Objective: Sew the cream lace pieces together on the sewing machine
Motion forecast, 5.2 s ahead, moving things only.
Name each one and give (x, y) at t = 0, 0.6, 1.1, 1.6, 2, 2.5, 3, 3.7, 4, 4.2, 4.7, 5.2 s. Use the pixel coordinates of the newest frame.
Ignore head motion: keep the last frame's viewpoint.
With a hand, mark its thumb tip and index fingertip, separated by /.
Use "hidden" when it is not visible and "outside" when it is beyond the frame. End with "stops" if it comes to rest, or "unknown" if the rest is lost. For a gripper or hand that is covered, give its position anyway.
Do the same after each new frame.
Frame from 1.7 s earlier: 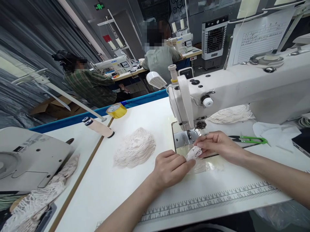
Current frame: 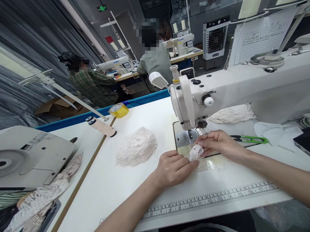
cream lace piece: (196, 153) (196, 156) (202, 174) (197, 175) (192, 170) (189, 169) (190, 168) (182, 186) (132, 155) (137, 145) (142, 144) (134, 143)
left hand: (194, 164)/(197, 163) (206, 186)/(207, 176) (202, 172)/(202, 150) (200, 171)/(196, 164) (192, 162)/(187, 161) (190, 158)/(186, 157) (190, 158)/(186, 157) (161, 196)/(164, 191) (120, 149)/(127, 151) (129, 131)/(132, 135) (123, 138)/(125, 133) (141, 164)/(145, 164)
right hand: (199, 143)/(195, 144) (199, 140)/(196, 145) (207, 175)/(199, 167) (206, 175)/(192, 158) (202, 167)/(192, 152) (201, 166)/(192, 151) (201, 164)/(194, 152) (188, 186)/(181, 182) (136, 156)/(136, 147) (138, 144)/(142, 135) (148, 147)/(152, 134) (226, 134)/(219, 134)

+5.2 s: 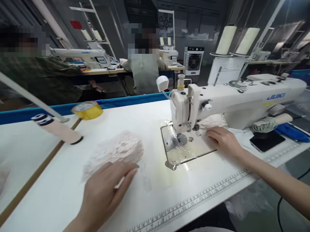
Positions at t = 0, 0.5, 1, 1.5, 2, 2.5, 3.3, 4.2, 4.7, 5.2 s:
cream lace piece: hidden (211, 119) (204, 121) (187, 158) (190, 173) (198, 172) (189, 174) (189, 172) (188, 173) (193, 171)
green thread snips: (222, 139) (221, 136) (225, 137) (230, 137) stops
left hand: (132, 172)/(137, 172) (187, 160)/(189, 163) (183, 161)/(185, 162) (180, 153)/(176, 156) (184, 160)/(182, 155) (188, 163)/(186, 164) (184, 158)/(181, 159) (184, 160)/(181, 160) (182, 161)/(188, 159) (179, 159)/(178, 151)
right hand: (210, 137)/(205, 138) (225, 137)/(223, 137) (205, 115)/(205, 117) (183, 177)/(189, 182) (190, 155)/(191, 154) (188, 145)/(187, 142) (186, 159)/(187, 157) (192, 156)/(187, 158) (195, 167)/(194, 171) (184, 149)/(186, 153)

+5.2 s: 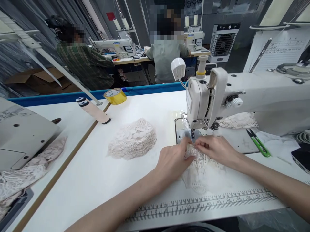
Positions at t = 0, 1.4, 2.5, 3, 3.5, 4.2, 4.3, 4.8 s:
cream lace piece: (202, 169) (199, 154) (198, 149) (195, 146) (197, 140) (197, 144) stops
left hand: (189, 154)/(190, 145) (196, 151)/(196, 142) (195, 148)/(196, 139) (195, 167)/(193, 162) (189, 148)/(195, 144) (196, 152)/(196, 156) (193, 155)/(200, 151) (193, 158)/(198, 151)
right hand: (196, 145)/(198, 150) (203, 143)/(197, 135) (205, 141)/(198, 132) (208, 154)/(211, 159) (205, 146)/(199, 145) (207, 148)/(200, 148) (208, 151)/(201, 154) (210, 150)/(203, 154)

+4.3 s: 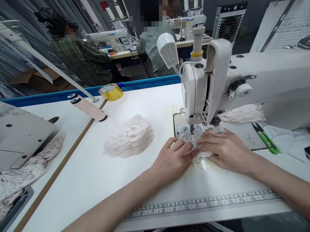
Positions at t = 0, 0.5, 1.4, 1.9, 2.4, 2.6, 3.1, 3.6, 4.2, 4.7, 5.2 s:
cream lace piece: (195, 142) (195, 141) (195, 140) (195, 136) (194, 138) (194, 136) (193, 133) (193, 133) (190, 131) (191, 127) (191, 128)
left hand: (192, 154)/(200, 149) (192, 157)/(197, 149) (188, 141)/(195, 137) (192, 139)/(193, 144) (195, 157)/(197, 145) (196, 154)/(197, 143) (194, 147)/(195, 140) (193, 147)/(194, 140) (193, 144)/(194, 136) (192, 144)/(194, 135) (188, 138)/(189, 129)
right hand: (209, 150)/(201, 152) (210, 148)/(203, 152) (203, 139)/(196, 136) (199, 138)/(197, 138) (202, 142)/(197, 143) (202, 140)/(198, 141) (199, 143)/(197, 139) (201, 143)/(197, 139) (200, 141)/(197, 134) (200, 141)/(196, 133) (200, 140)/(196, 131)

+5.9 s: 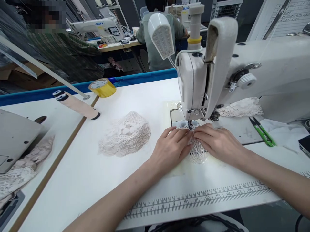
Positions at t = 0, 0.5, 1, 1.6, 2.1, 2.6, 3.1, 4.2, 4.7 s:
cream lace piece: (197, 146) (196, 141) (195, 139) (192, 133) (193, 137) (193, 136) (192, 135) (189, 130) (188, 126)
left hand: (192, 144)/(194, 134) (194, 148)/(193, 135) (195, 148)/(193, 135) (190, 150)/(191, 150) (191, 153)/(196, 141) (191, 150)/(196, 140) (188, 145)/(193, 136) (192, 150)/(193, 140) (190, 145)/(191, 134)
right hand: (202, 136)/(195, 137) (200, 136)/(195, 127) (200, 136)/(195, 126) (198, 152)/(195, 139) (203, 142)/(196, 143) (204, 142)/(196, 143) (202, 138)/(195, 139) (200, 140)/(195, 139) (199, 137)/(195, 135)

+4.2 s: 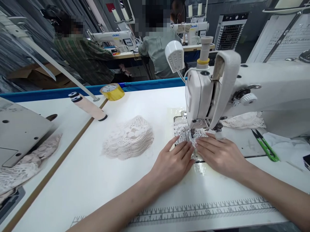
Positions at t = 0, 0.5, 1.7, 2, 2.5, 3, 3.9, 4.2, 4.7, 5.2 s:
cream lace piece: (192, 138) (191, 134) (181, 133) (199, 182) (201, 175) (205, 176) (207, 178) (206, 178) (226, 217) (213, 174)
left hand: (194, 159)/(196, 149) (192, 153)/(194, 142) (194, 156)/(194, 149) (199, 170)/(193, 163) (189, 153)/(188, 155) (193, 156)/(192, 156) (190, 158)/(192, 164) (191, 158)/(196, 158) (211, 185)/(211, 190) (195, 160)/(198, 155)
right hand: (202, 149)/(197, 147) (201, 146)/(197, 144) (205, 149)/(194, 144) (203, 160)/(194, 168) (206, 159)/(201, 162) (199, 154)/(196, 150) (204, 158)/(197, 155) (209, 161)/(201, 163) (216, 183)/(227, 193) (201, 145)/(198, 147)

